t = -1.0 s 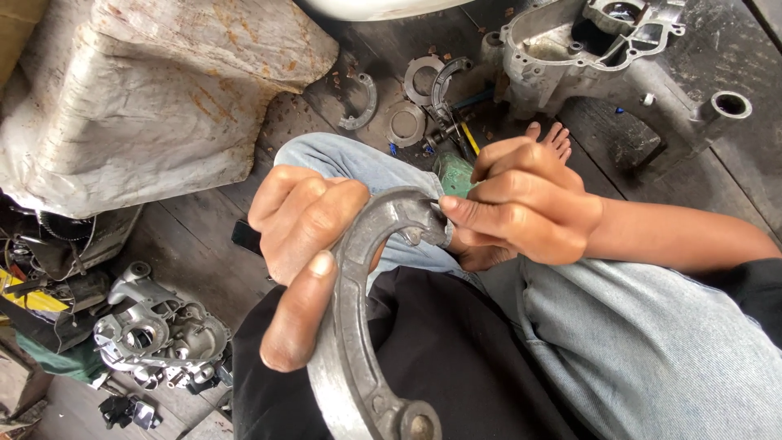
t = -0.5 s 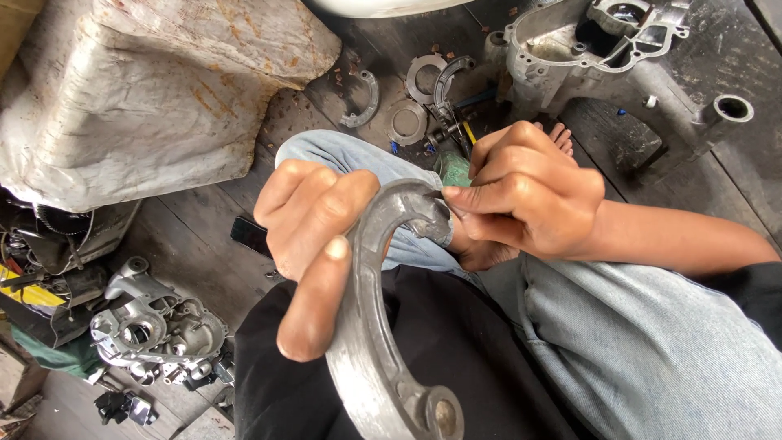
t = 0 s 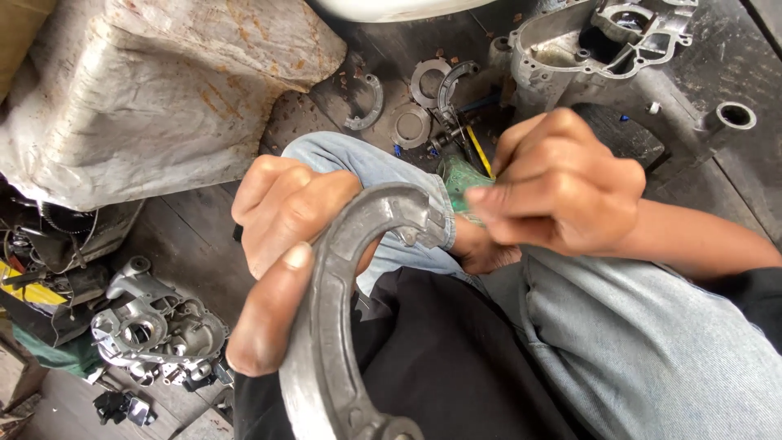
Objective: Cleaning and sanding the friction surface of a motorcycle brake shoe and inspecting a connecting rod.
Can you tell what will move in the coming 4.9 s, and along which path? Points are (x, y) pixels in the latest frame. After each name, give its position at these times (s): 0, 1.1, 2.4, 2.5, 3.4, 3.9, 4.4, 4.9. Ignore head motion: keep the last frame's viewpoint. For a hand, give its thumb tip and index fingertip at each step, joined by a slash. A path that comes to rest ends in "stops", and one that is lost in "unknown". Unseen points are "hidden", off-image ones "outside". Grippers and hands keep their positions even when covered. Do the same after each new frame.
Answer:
curved metal brake shoe: (325, 312) (349, 296) (386, 83) (401, 98) (413, 91) (399, 113) stops
small dark piece of sandpaper: hidden (431, 191) (474, 135) (475, 129) (488, 136) (493, 142) (503, 142) (494, 146)
left hand: (355, 209)/(298, 273) (341, 210)/(318, 256) (380, 80)/(374, 77) (392, 102)/(389, 99) (422, 114)/(412, 109) (287, 255)/(263, 249) (279, 244)/(261, 245) (226, 264)/(227, 261)
right hand: (476, 218)/(476, 194) (444, 195)/(458, 187) (477, 135)/(481, 131) (478, 128)/(480, 124) (480, 140)/(485, 130) (487, 149)/(489, 139) (498, 150)/(501, 140) (489, 154)/(489, 143)

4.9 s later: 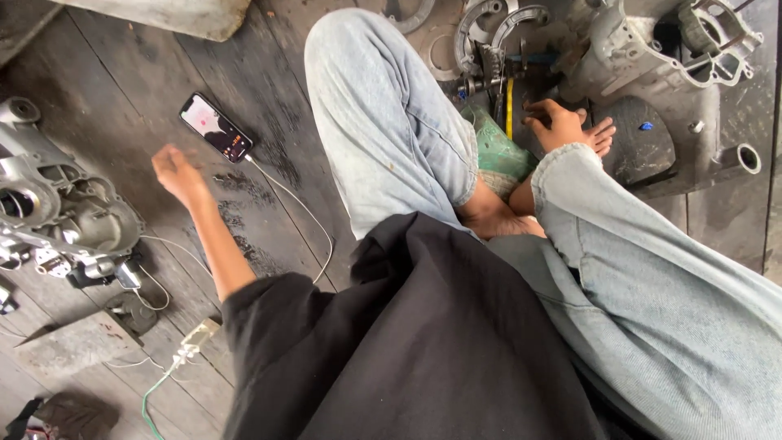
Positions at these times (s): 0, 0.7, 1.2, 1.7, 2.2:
left hand: (173, 149)/(173, 145) (268, 176)/(217, 163) (276, 171)/(222, 157) stops
right hand: (524, 117)/(527, 107) (536, 122)/(550, 103) (532, 121)/(538, 111) stops

